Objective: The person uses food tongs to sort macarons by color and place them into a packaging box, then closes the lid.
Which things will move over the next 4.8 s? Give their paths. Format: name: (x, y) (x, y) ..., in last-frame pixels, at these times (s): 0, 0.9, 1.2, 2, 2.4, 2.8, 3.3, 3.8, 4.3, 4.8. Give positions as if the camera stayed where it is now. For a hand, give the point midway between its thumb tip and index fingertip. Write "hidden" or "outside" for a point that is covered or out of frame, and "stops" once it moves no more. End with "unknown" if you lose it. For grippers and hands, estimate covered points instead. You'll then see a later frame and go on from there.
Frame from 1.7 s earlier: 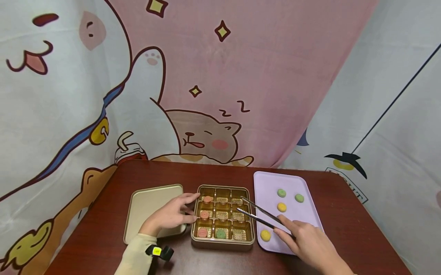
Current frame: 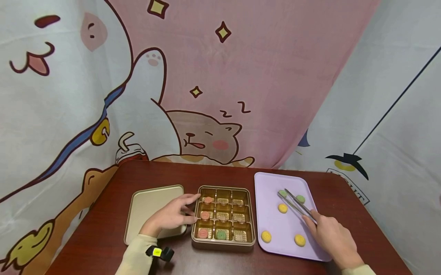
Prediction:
metal food tongs: (300, 209) (298, 209) (298, 209) (295, 202) (287, 203) (272, 209) (256, 219) (250, 223) (250, 220) (253, 218)
green macaron: (282, 194) (282, 193) (282, 193) (276, 184) (267, 185) (251, 191) (233, 204) (226, 209) (221, 218) (221, 218)
right hand: (314, 218) (312, 220) (312, 220) (309, 215) (300, 213) (286, 219) (271, 231) (265, 233) (266, 229) (269, 229)

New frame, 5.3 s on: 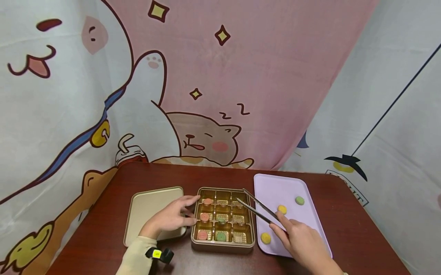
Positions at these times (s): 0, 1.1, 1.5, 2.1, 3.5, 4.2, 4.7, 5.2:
metal food tongs: (265, 212) (303, 208) (311, 209) (318, 215) (315, 216) (314, 212) (300, 208) (288, 206)
green macaron: (300, 200) (300, 200) (300, 200) (300, 200) (299, 200) (296, 194) (282, 190) (270, 189)
right hand: (278, 221) (318, 217) (327, 222) (333, 228) (331, 231) (327, 225) (316, 220) (302, 220)

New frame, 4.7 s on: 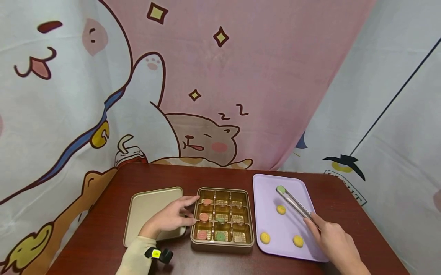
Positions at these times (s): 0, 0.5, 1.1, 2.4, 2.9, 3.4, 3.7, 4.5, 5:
metal food tongs: (299, 208) (287, 206) (267, 209) (247, 205) (256, 206) (277, 207) (285, 210) (299, 221) (300, 224)
green macaron: (280, 189) (268, 189) (247, 192) (222, 203) stops
right hand: (315, 219) (301, 220) (281, 220) (261, 216) (271, 218) (291, 218) (299, 222) (315, 232) (314, 237)

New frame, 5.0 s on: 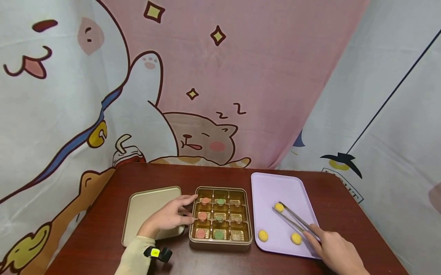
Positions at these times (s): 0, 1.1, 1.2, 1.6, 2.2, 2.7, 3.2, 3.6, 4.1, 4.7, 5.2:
metal food tongs: (298, 222) (297, 222) (296, 220) (293, 216) (282, 219) (271, 232) (266, 239) (266, 238) (272, 236) (286, 235) (288, 242)
yellow macaron: (279, 207) (278, 204) (277, 202) (273, 198) (261, 203) (246, 218) (239, 229) (235, 235) stops
right hand: (312, 234) (311, 232) (311, 230) (308, 228) (298, 231) (287, 245) (284, 250) (284, 247) (290, 248) (302, 248) (305, 255)

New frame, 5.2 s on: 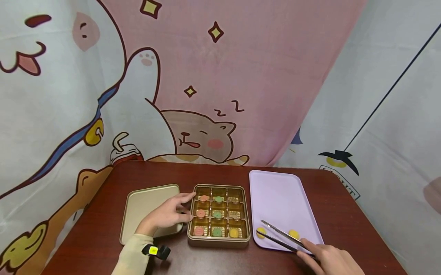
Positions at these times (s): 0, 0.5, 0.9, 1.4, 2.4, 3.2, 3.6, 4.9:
metal food tongs: (286, 239) (284, 243) (284, 243) (284, 242) (285, 227) (270, 221) (263, 221) (301, 230)
yellow macaron: (261, 232) (261, 231) (261, 231) (261, 229) (261, 212) (244, 207) (238, 208) (234, 216)
right hand: (302, 252) (301, 255) (302, 255) (302, 255) (303, 239) (285, 231) (278, 229) (318, 241)

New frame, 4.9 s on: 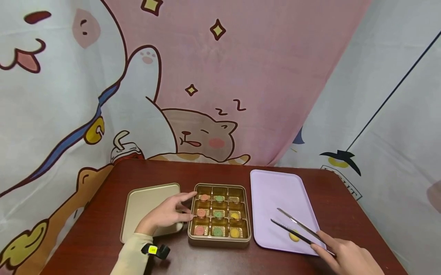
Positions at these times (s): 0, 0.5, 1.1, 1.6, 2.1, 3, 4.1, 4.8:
metal food tongs: (302, 231) (309, 235) (317, 246) (318, 247) (318, 248) (310, 240) (288, 220) (266, 206)
yellow macaron: (294, 235) (294, 235) (294, 235) (295, 234) (295, 234) (287, 225) (266, 204) (245, 193)
right hand: (319, 242) (328, 249) (334, 257) (337, 259) (337, 259) (330, 252) (304, 228) (281, 216)

